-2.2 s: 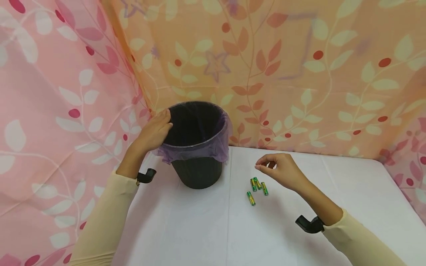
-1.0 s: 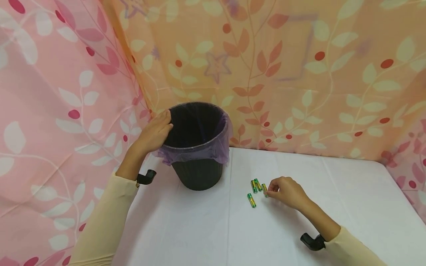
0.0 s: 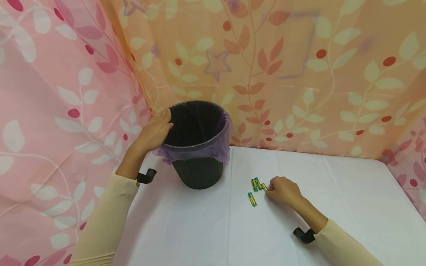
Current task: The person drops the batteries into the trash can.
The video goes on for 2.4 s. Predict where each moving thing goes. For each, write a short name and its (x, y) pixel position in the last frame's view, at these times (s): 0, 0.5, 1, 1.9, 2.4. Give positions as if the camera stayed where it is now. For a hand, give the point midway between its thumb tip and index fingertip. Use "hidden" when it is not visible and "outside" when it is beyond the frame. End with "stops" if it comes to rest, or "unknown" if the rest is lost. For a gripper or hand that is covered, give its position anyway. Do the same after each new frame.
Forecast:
green and gold battery: (266, 188) (266, 187) (262, 175) (248, 157) hidden
right hand: (269, 194) (270, 189) (267, 177) (252, 155) unknown

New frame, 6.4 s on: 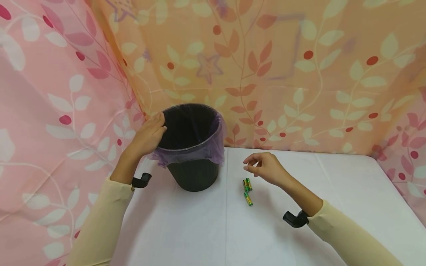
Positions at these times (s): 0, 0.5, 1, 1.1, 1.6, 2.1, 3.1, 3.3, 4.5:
green and gold battery: (248, 199) (248, 199) (248, 199) (248, 199) (247, 198) (243, 199) (239, 162) (237, 155) hidden
right hand: (244, 168) (247, 178) (249, 194) (249, 197) (248, 203) (247, 201) (242, 161) (240, 153) unknown

